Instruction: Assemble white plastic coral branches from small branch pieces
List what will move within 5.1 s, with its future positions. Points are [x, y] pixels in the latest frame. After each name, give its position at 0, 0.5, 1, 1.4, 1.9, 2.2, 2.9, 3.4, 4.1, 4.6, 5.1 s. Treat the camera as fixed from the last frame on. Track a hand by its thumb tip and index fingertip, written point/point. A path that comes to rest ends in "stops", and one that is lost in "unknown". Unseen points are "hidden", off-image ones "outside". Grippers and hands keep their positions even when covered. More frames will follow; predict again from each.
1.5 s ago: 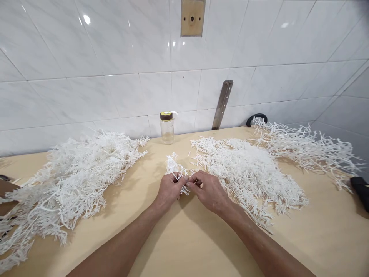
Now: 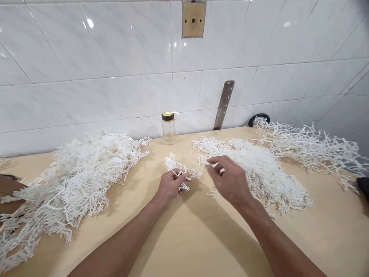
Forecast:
small white plastic coral branch: [182, 175] [182, 177] [182, 177] [182, 177] [181, 177] [182, 177] [181, 177] [176, 174] [162, 168] [174, 171] [176, 172]
left hand: [190, 172]/[187, 177] [191, 173]/[186, 179] [192, 173]/[187, 180] [191, 174]/[186, 182] [188, 174]/[182, 180] [193, 175]/[188, 182] [191, 176]/[188, 182] [185, 171]/[182, 175] [164, 164]/[165, 169] [178, 174]/[182, 168] [178, 181]/[182, 162]
right hand: [209, 166]/[208, 164] [193, 180]/[190, 183] [191, 180]/[190, 182] [193, 181]/[191, 184] [189, 185]/[191, 193] [210, 165]/[213, 168] [219, 160]/[219, 160] [201, 199]/[207, 205] [196, 178]/[187, 172] [205, 170]/[202, 162] [202, 168]/[199, 166]

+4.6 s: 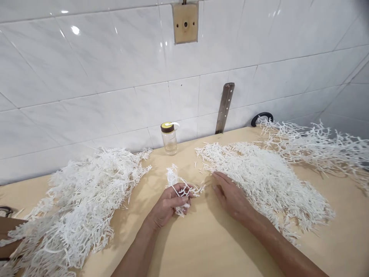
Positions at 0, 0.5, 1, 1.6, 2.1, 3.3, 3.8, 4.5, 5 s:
small white plastic coral branch: [182, 195] [184, 194] [188, 195] [193, 196] [197, 195] [194, 193] [193, 193] stops
left hand: [187, 199]/[191, 189] [188, 207]/[189, 182] [199, 202]/[194, 182] [194, 189]/[192, 193] [191, 193]/[189, 206] [193, 196]/[191, 206] [195, 194]/[190, 203] [197, 199]/[194, 208] [192, 197]/[189, 207]
right hand: [214, 186]/[210, 176] [212, 188]/[208, 184] [198, 204]/[193, 197] [203, 194]/[202, 197] [202, 192]/[203, 194] [203, 190]/[204, 196] [200, 195]/[199, 195] [200, 196]/[200, 199] [199, 196]/[199, 201]

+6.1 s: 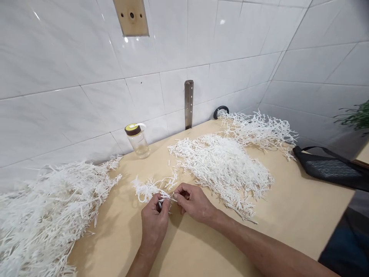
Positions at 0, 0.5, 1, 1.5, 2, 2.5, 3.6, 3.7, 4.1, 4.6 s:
left hand: [169, 197]/[167, 206] [169, 200]/[166, 210] [167, 201]/[167, 209] [169, 201]/[166, 212] [168, 196]/[167, 205] [169, 197]/[167, 205] [168, 203]/[167, 214] [169, 202]/[167, 213] [167, 196]/[166, 206] [169, 198]/[171, 198]
right hand: [176, 196]/[176, 200] [175, 196]/[175, 199] [179, 195]/[177, 199] [191, 179]/[190, 181] [173, 195]/[171, 197] [172, 198]/[171, 199] [180, 199]/[178, 200] [184, 193]/[184, 195] [182, 183]/[183, 183] [172, 193]/[174, 201]

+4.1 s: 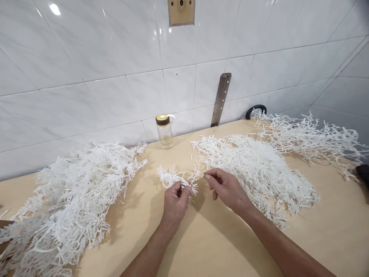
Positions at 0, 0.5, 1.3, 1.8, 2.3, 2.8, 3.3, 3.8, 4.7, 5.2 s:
left hand: [191, 186]/[189, 194] [193, 188]/[194, 189] [194, 190]/[194, 195] [194, 193]/[196, 188] [195, 190]/[195, 196] [192, 187]/[189, 197] [192, 187]/[188, 196] [192, 186]/[190, 193] [186, 182]/[180, 194] [189, 184]/[187, 194]
right hand: [207, 176]/[206, 177] [197, 183]/[196, 192] [196, 190]/[199, 196] [196, 188]/[198, 194] [198, 190]/[199, 194] [195, 190]/[193, 191] [196, 191]/[197, 193] [196, 190]/[196, 194] [213, 175]/[214, 176] [192, 187]/[192, 198]

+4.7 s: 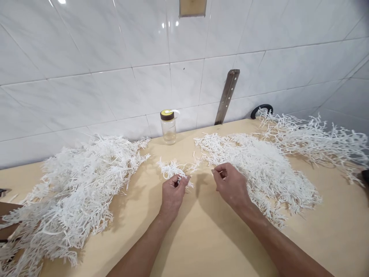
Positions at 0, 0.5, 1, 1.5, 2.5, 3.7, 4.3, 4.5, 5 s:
small white plastic coral branch: [186, 180] [188, 182] [190, 184] [192, 185] [195, 190] [195, 192] [194, 188] [193, 190] [195, 192]
left hand: [189, 176]/[182, 188] [191, 178]/[189, 188] [192, 179]/[190, 189] [192, 180]/[194, 187] [197, 181]/[195, 187] [198, 185]/[192, 193] [197, 181]/[190, 190] [196, 181]/[191, 190] [197, 185]/[191, 194]
right hand: [216, 171]/[217, 172] [195, 182]/[194, 192] [197, 186]/[197, 192] [196, 186]/[194, 191] [198, 185]/[198, 186] [203, 187]/[199, 189] [211, 174]/[209, 175] [199, 184]/[197, 186] [202, 186]/[200, 190]

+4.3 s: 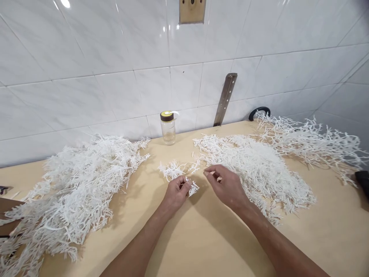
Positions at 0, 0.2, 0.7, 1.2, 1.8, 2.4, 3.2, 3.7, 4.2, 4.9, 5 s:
left hand: [195, 180]/[188, 189] [194, 180]/[189, 189] [195, 184]/[190, 193] [194, 180]/[188, 190] [193, 178]/[189, 189] [192, 178]/[187, 189] [193, 181]/[188, 191] [185, 175]/[179, 186] [187, 175]/[185, 183] [193, 181]/[191, 179] [194, 182]/[193, 179]
right hand: [208, 174]/[206, 174] [197, 183]/[195, 185] [200, 185]/[198, 189] [219, 167]/[220, 168] [196, 183]/[195, 185] [195, 185]/[194, 188] [197, 189]/[198, 193] [203, 183]/[204, 185] [201, 183]/[197, 177] [197, 183]/[198, 186] [197, 183]/[198, 187]

